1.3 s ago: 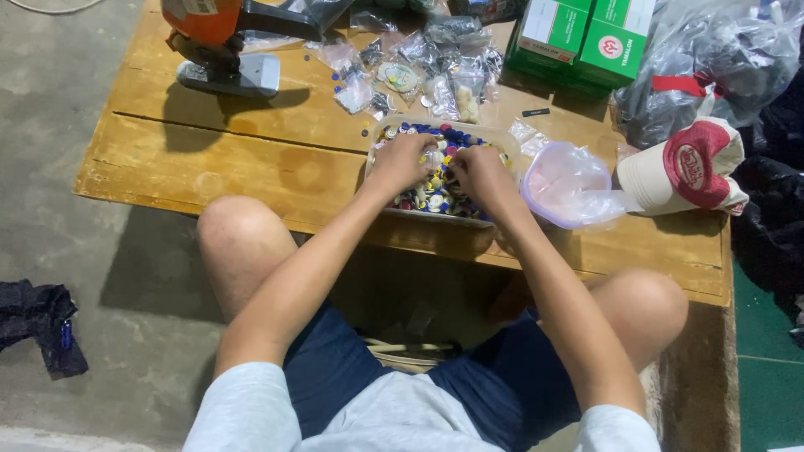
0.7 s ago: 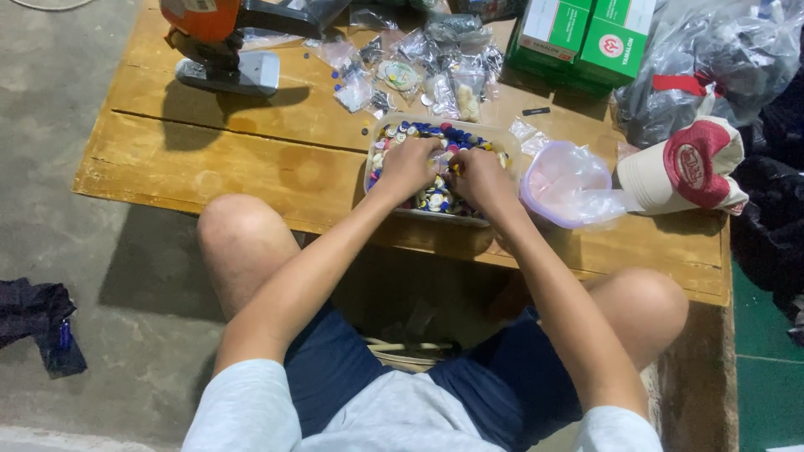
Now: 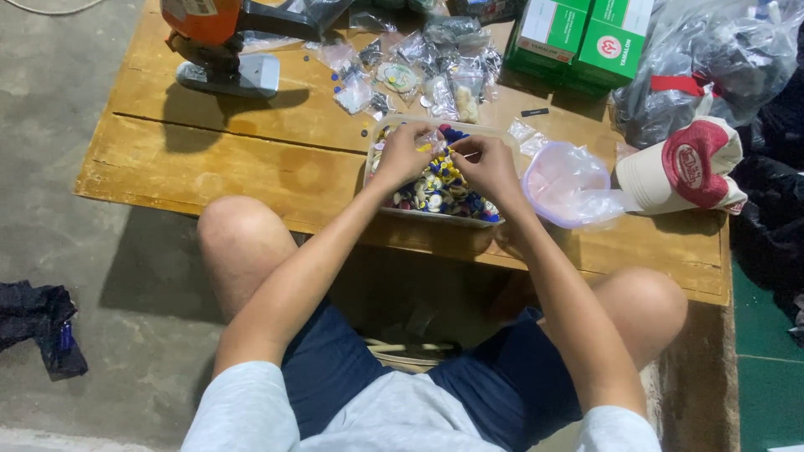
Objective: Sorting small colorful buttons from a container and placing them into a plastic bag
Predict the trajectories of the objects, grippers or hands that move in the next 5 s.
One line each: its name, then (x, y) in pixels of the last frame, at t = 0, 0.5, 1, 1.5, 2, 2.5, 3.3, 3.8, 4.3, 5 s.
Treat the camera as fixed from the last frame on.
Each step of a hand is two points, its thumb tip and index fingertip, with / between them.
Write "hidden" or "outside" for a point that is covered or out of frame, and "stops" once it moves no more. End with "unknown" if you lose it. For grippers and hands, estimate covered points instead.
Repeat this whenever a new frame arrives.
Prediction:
small clear plastic bag with yellow buttons: (431, 143) (432, 143) (434, 144) (441, 148) (437, 148) (436, 146) (443, 145) (452, 138) (449, 131) (430, 139)
left hand: (442, 149)/(442, 138) (446, 150)/(442, 136) (446, 151)/(448, 139) (457, 155)/(460, 136) (451, 156)/(445, 137) (454, 158)/(451, 136) (451, 159)/(460, 140) (464, 152)/(461, 126) (452, 137)/(451, 137) (434, 146)/(427, 150)
right hand: (451, 157)/(450, 147) (446, 158)/(447, 148) (449, 153)/(446, 146) (464, 142)/(459, 137) (472, 145)/(461, 128) (452, 147)/(445, 116) (448, 135)/(457, 138) (471, 137)/(469, 135) (469, 131)/(467, 125) (462, 168)/(463, 164)

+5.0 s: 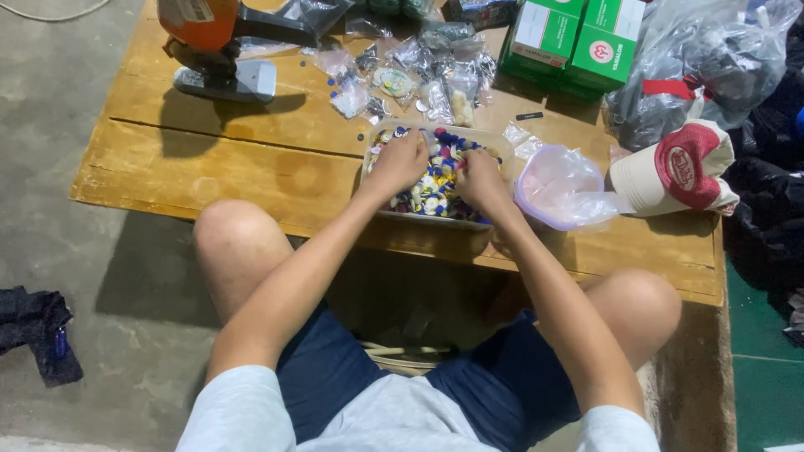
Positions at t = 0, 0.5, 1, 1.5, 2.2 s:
small clear plastic bag with yellow buttons: (426, 143) (417, 130) (414, 150) (412, 141) (426, 161)
left hand: (430, 150)/(423, 153) (438, 131)/(435, 142) (424, 184)/(412, 163) (420, 156)/(411, 140) (424, 180)/(419, 166)
right hand: (458, 172)/(459, 168) (460, 157)/(439, 144) (445, 174)/(440, 169) (457, 182)/(454, 167) (446, 187)/(442, 176)

